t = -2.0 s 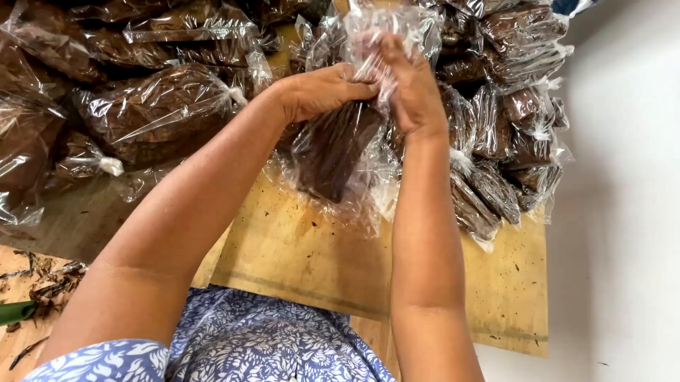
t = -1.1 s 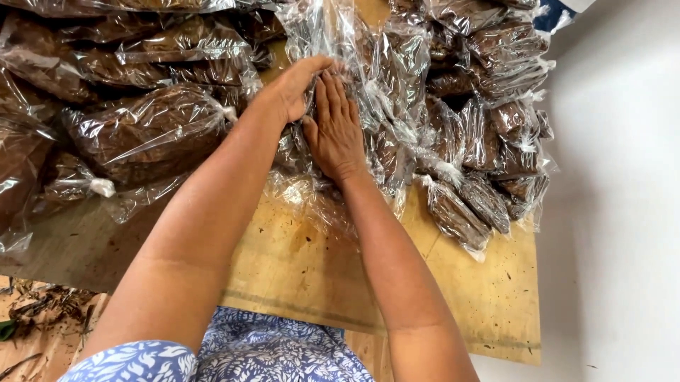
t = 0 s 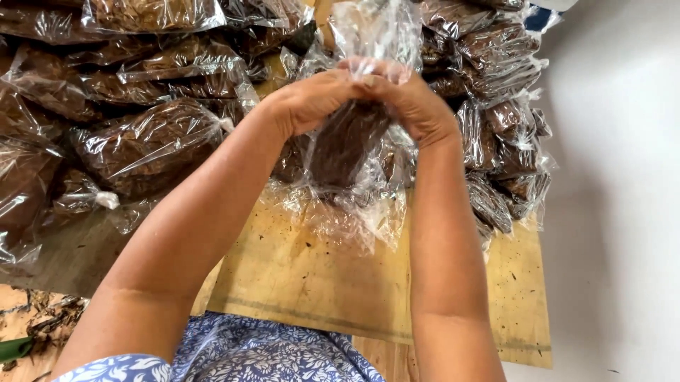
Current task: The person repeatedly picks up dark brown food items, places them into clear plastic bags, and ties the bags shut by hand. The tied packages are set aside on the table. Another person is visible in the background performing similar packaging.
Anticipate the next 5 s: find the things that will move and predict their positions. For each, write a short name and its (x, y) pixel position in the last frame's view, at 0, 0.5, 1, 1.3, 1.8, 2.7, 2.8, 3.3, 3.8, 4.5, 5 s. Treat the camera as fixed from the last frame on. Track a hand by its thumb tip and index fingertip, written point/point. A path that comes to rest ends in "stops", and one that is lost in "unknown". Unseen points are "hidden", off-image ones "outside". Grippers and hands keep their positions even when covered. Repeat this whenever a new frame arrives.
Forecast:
clear plastic bag of dark brown leaves: (346, 140) (349, 151) (314, 137) (304, 136) (320, 103) (344, 147) (357, 143) (341, 105) (336, 98) (341, 114) (345, 114)
left hand: (385, 90)/(390, 104) (397, 109)/(390, 130) (382, 86)/(386, 99) (370, 95)/(378, 110) (377, 65)/(370, 82) (357, 99)/(363, 96) (357, 91)/(362, 87) (359, 40)/(359, 36) (343, 32)/(349, 19) (354, 56)/(344, 17) (355, 50)/(351, 12)
right hand: (366, 86)/(347, 73) (425, 12)/(414, 17) (382, 72)/(347, 9) (362, 109)/(340, 51) (426, 71)/(409, 96) (348, 91)/(342, 89) (355, 80)/(350, 77) (384, 37)/(382, 37) (347, 55)/(354, 36) (361, 67)/(357, 62) (366, 64)/(368, 50)

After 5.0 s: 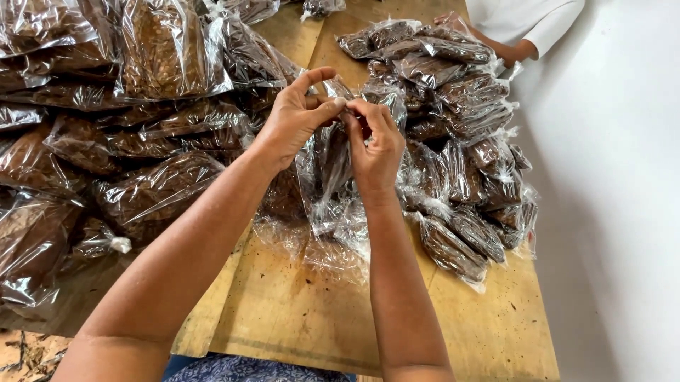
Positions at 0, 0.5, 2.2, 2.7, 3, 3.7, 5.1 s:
clear plastic bag of dark brown leaves: (387, 108) (387, 108) (387, 108) (387, 108) (387, 108) (387, 108) (361, 116)
left hand: (339, 105)/(335, 74) (358, 153)/(357, 134) (146, 3)/(115, 1) (130, 27)/(139, 29) (320, 84)/(323, 68) (320, 140)/(326, 122) (340, 108)/(337, 99)
right hand: (349, 115)/(350, 104) (383, 101)/(381, 104) (315, 155)/(328, 128) (314, 155)/(329, 138) (313, 155)/(328, 136) (344, 138)/(348, 123) (427, 86)/(427, 86)

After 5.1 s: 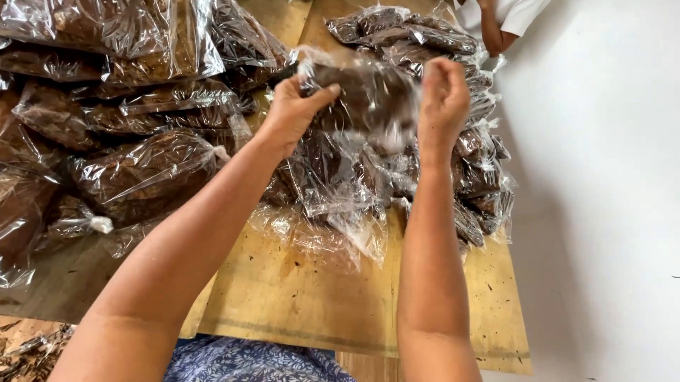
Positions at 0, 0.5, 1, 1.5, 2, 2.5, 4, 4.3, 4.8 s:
clear plastic bag of dark brown leaves: (359, 100) (327, 79) (322, 67) (347, 93) (361, 96) (314, 69) (328, 132) (358, 91) (363, 69)
left hand: (334, 93)/(331, 83) (299, 71)/(280, 74) (285, 58)/(274, 59) (299, 73)/(291, 79) (294, 55)/(318, 77) (308, 72)/(303, 68) (341, 136)/(328, 128) (311, 90)/(304, 87) (336, 100)/(325, 83)
right hand: (422, 74)/(421, 74) (407, 78)/(403, 80) (429, 116)/(400, 104) (456, 80)/(449, 81) (366, 80)/(361, 89) (359, 94)/(338, 105) (361, 119)/(357, 110) (399, 109)/(396, 108) (388, 114)/(394, 100)

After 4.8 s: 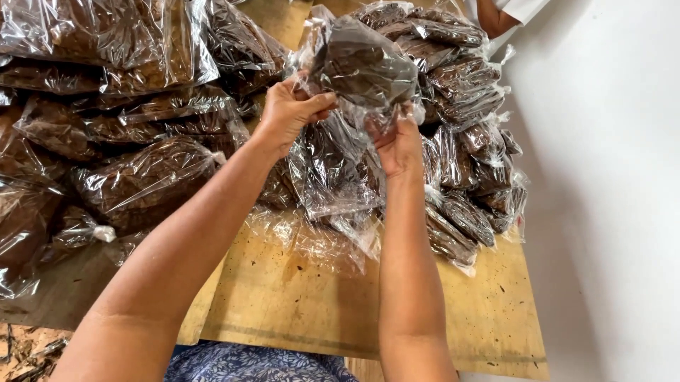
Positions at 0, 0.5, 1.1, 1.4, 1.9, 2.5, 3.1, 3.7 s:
clear plastic bag of dark brown leaves: (361, 66) (350, 60) (321, 61) (345, 77) (346, 154) (318, 170) stops
left hand: (333, 99)/(322, 82) (323, 91)/(294, 52) (309, 71)/(294, 62) (329, 90)/(317, 75) (355, 96)/(355, 109) (292, 99)/(308, 118) (324, 125)/(319, 122) (320, 111)/(303, 119)
right hand: (389, 111)/(395, 96) (383, 117)/(398, 94) (398, 126)/(402, 96) (399, 91)/(375, 76) (360, 83)/(356, 92) (284, 156)/(297, 124) (287, 161)/(299, 129) (292, 157)/(297, 128)

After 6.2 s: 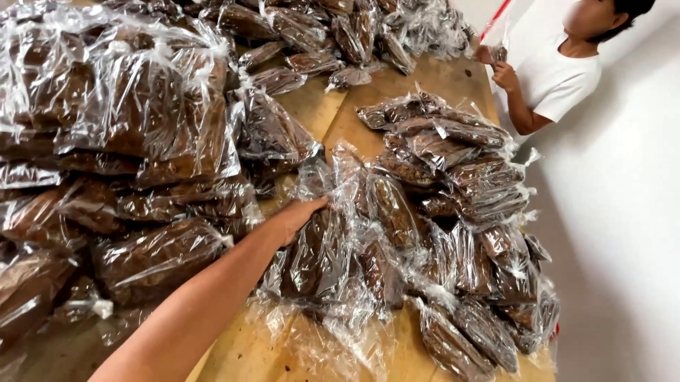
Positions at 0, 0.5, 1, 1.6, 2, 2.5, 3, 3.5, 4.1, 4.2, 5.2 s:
clear plastic bag of dark brown leaves: (317, 250) (321, 246) (322, 252) (324, 256) (318, 262) (327, 276) (325, 274) (323, 269) (323, 282) (328, 283) (323, 259)
left hand: (322, 197)/(311, 206) (324, 195)/(316, 200) (331, 204)/(317, 208) (326, 195)/(321, 202) (338, 212)/(339, 212) (357, 233)/(360, 230) (371, 247)/(373, 222) (353, 234)/(356, 225) (368, 254)/(373, 236) (378, 251)/(381, 236) (341, 193)/(341, 214)

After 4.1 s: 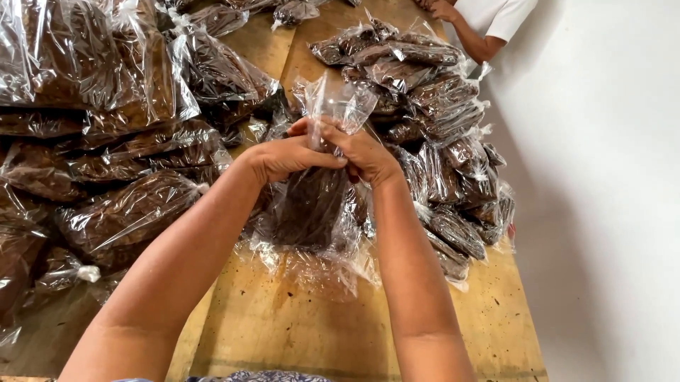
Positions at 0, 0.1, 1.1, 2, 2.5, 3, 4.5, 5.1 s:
clear plastic bag of dark brown leaves: (309, 206) (314, 206) (304, 195) (322, 206) (329, 195) (324, 158) (336, 150) (331, 142)
left hand: (348, 171)/(349, 156) (357, 167)/(357, 156) (309, 126)/(313, 150) (374, 172)/(376, 156) (391, 148)/(368, 140) (350, 113)/(350, 125) (348, 95)/(341, 86) (349, 91)/(353, 83)
right hand: (313, 124)/(301, 118) (316, 122)/(303, 115) (278, 185)/(299, 152) (339, 135)/(320, 120) (360, 92)/(354, 86) (366, 116)/(359, 61) (361, 92)/(363, 90) (350, 102)/(352, 98)

